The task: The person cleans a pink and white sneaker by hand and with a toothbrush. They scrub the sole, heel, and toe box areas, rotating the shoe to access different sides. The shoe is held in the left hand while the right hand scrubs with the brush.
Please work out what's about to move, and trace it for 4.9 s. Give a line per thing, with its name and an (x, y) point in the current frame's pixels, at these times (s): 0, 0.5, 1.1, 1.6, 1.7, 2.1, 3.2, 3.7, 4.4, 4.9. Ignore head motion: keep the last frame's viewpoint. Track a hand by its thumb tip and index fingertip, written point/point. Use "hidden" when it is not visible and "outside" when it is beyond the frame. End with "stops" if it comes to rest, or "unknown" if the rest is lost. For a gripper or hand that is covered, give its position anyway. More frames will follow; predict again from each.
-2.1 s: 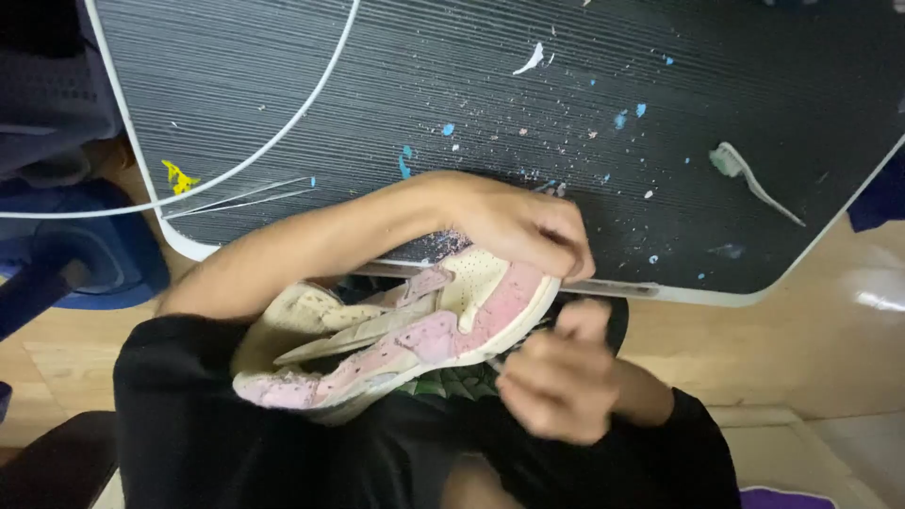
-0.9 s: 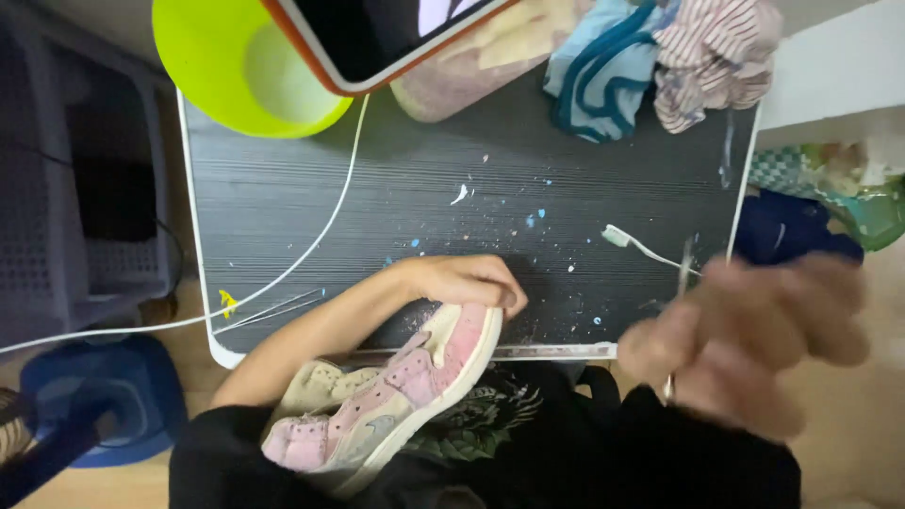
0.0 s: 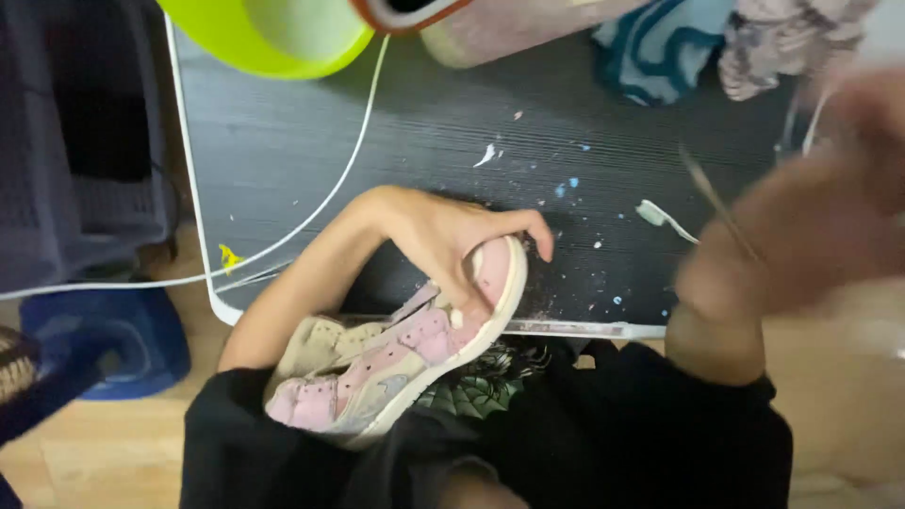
pink and white sneaker: (396, 353) (404, 355) (428, 342) (476, 325) (485, 322) (478, 319) (468, 315) stops
thin metal pick tool: (724, 209) (547, 363) (544, 378) (590, 341) (603, 336) (587, 341) (566, 332) (569, 332) (563, 324) (562, 326)
left hand: (477, 325)/(542, 268) (495, 322)/(510, 294) (540, 296)/(533, 278) (557, 255)/(557, 232) (558, 247)/(555, 225) (545, 279)/(553, 221) (535, 240)/(535, 216) stops
right hand: (883, 103)/(838, 101) (501, 353)/(514, 340) (524, 380)/(514, 363) (567, 319)/(552, 323) (579, 322)/(554, 326) (560, 326)/(550, 325) (550, 333)/(532, 319) (552, 328)/(532, 319) (544, 327)/(526, 314) (541, 331)/(523, 318)

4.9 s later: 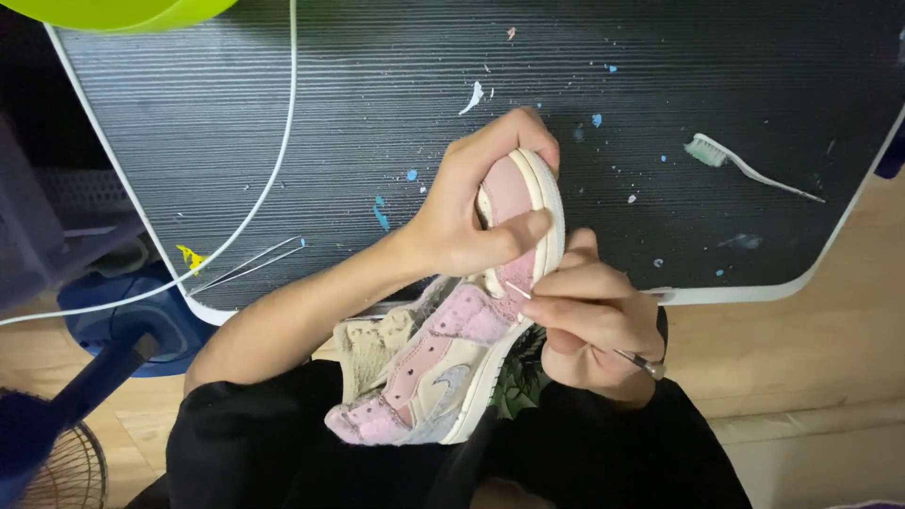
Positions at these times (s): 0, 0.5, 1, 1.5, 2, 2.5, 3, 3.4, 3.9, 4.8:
thin metal pick tool: (585, 328) (587, 329) (587, 328) (595, 320) (610, 311) (621, 310) (625, 310) (622, 318) (621, 322) (613, 313)
right hand: (556, 340)/(535, 313) (561, 341)/(537, 319) (562, 340)/(538, 318) (566, 334)/(542, 305) (563, 300)/(554, 305) (563, 286)/(560, 309) (577, 311)/(562, 308) (575, 323)/(558, 310) (584, 340)/(555, 316) (572, 310)/(554, 305)

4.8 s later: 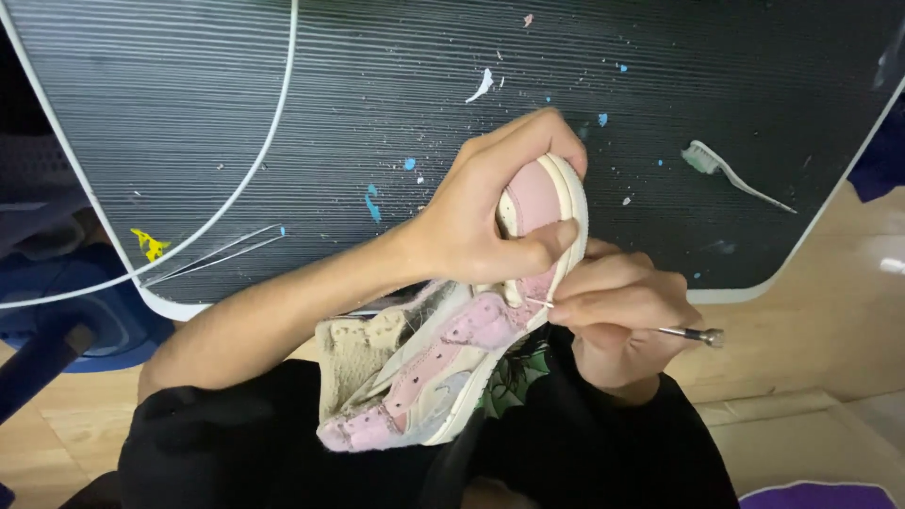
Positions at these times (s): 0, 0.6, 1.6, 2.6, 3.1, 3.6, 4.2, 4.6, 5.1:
thin metal pick tool: (625, 321) (622, 328) (620, 314) (611, 305) (612, 303) (629, 298) (628, 316) (610, 349) (670, 257)
left hand: (565, 229)/(571, 183) (565, 227)/(573, 182) (580, 203)/(576, 188) (579, 200)/(576, 184) (578, 202)/(575, 186) (577, 203)/(573, 185) (573, 197)/(572, 180) (560, 192)/(562, 177) (536, 145)/(545, 170)
right hand: (585, 317)/(562, 310) (591, 344)/(560, 315) (573, 297)/(563, 307) (593, 279)/(562, 293) (599, 315)/(577, 285) (615, 280)/(577, 284) (610, 304)/(568, 307) (576, 334)/(550, 338) (655, 214)/(642, 219)

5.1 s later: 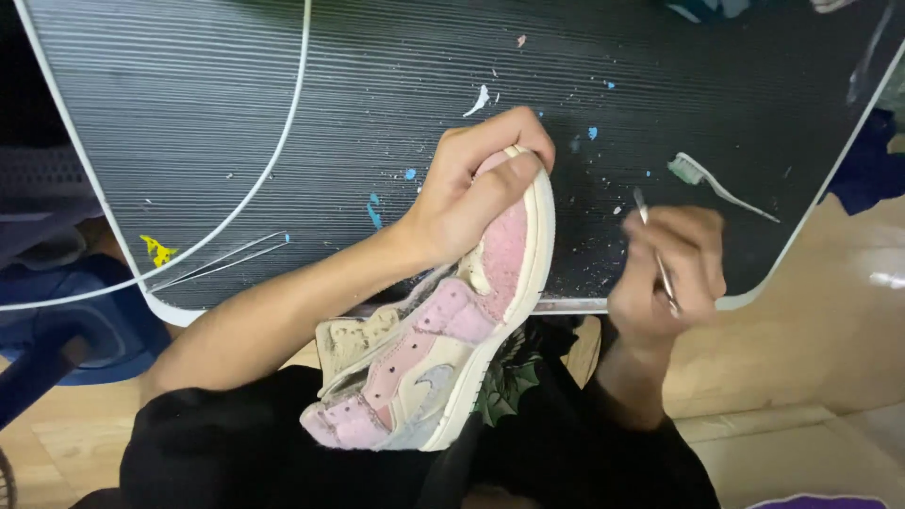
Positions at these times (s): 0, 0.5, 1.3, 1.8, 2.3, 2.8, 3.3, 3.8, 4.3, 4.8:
pink and white sneaker: (441, 314) (443, 328) (438, 349) (434, 343) (440, 339) (434, 336) (440, 339) (442, 333) (438, 333) (433, 327)
thin metal pick tool: (656, 254) (629, 201) stops
white toothbrush: (721, 189) (730, 220) (574, 358) (522, 359) (571, 334) (648, 270) (538, 371) (584, 325) (590, 315) (637, 259)
left hand: (529, 153)/(538, 177) (522, 129)/(563, 193) (523, 145)/(554, 220) (523, 154)/(547, 220) (525, 150)/(555, 215) (542, 162)/(561, 198) (527, 173)/(559, 177) (519, 168)/(559, 172) (511, 165)/(556, 164) (512, 163)/(553, 163)
right hand: (643, 220)/(631, 224) (714, 208)/(727, 205) (574, 322)/(576, 348) (582, 344)/(615, 352) (568, 337)/(579, 320) (621, 316)/(641, 287) (617, 360)/(633, 368) (595, 337)/(595, 316) (617, 298)/(624, 289) (636, 363)/(644, 359)

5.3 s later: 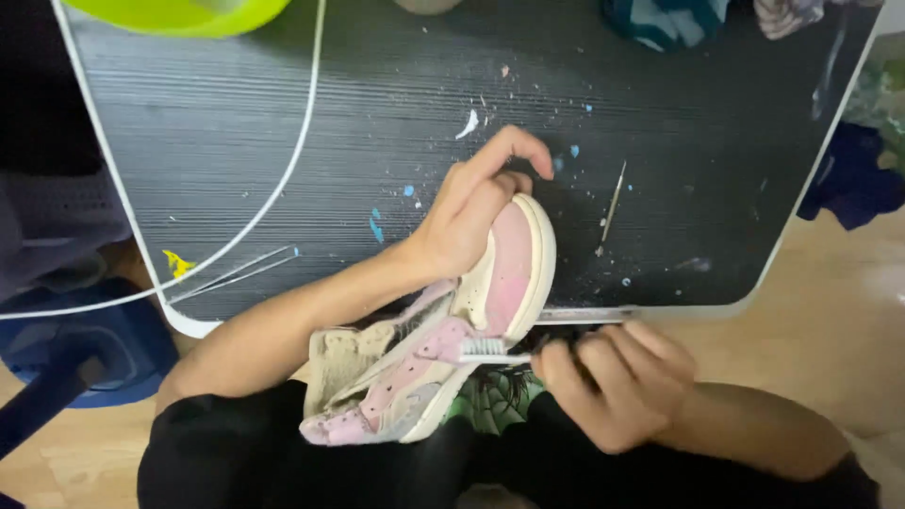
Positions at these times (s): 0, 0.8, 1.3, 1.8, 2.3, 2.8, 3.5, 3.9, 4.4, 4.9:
pink and white sneaker: (436, 338) (438, 331) (434, 329) (434, 329) (434, 331) (425, 324) (415, 328) (413, 327) (407, 322) (408, 320)
thin metal pick tool: (612, 208) (612, 208) (612, 208) (622, 226) (573, 364) (513, 359) (495, 353) (496, 348) (503, 345) (513, 329)
white toothbrush: (532, 358) (690, 142) (758, 130) (753, 139) stops
left hand: (504, 175)/(543, 172) (503, 176)/(544, 171) (511, 170)/(542, 185) (516, 170)/(541, 192) (527, 178)/(540, 200) (552, 270)/(547, 244) (527, 248)/(527, 236) (520, 239)/(519, 229) (516, 227)/(513, 222) (516, 218)/(515, 219)
right hand: (595, 320)/(609, 315) (687, 214)/(679, 240) (701, 174)/(715, 145) (663, 220)/(646, 235) (565, 381)/(569, 374) (514, 363)/(535, 379) (505, 360)/(523, 368) (502, 363)/(498, 358) (493, 372)/(483, 336) (510, 367)/(494, 339)

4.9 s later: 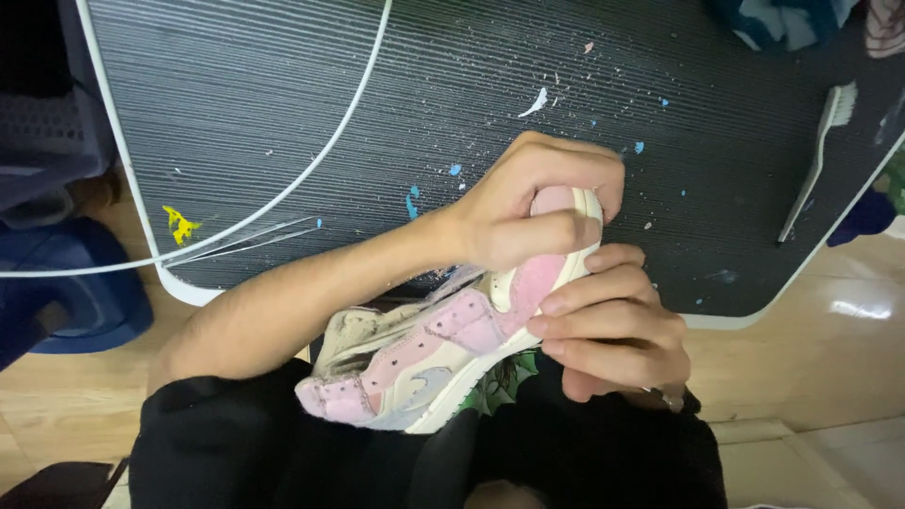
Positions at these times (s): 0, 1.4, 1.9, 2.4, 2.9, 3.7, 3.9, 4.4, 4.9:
thin metal pick tool: (615, 368) (599, 398) (583, 415) (587, 418) (590, 407) (583, 394) (582, 398) (578, 394) (584, 384)
left hand: (593, 227)/(588, 226) (578, 186)/(567, 199) (575, 179)/(567, 193) (580, 183)/(569, 198) (581, 186)/(568, 201) stops
right hand: (568, 388)/(548, 353) (539, 367)/(523, 328) (532, 369)/(515, 331) (546, 376)/(518, 334) (539, 372)/(520, 335) (545, 370)/(523, 336) (540, 372)/(524, 335) (542, 382)/(522, 339) (544, 368)/(526, 335)

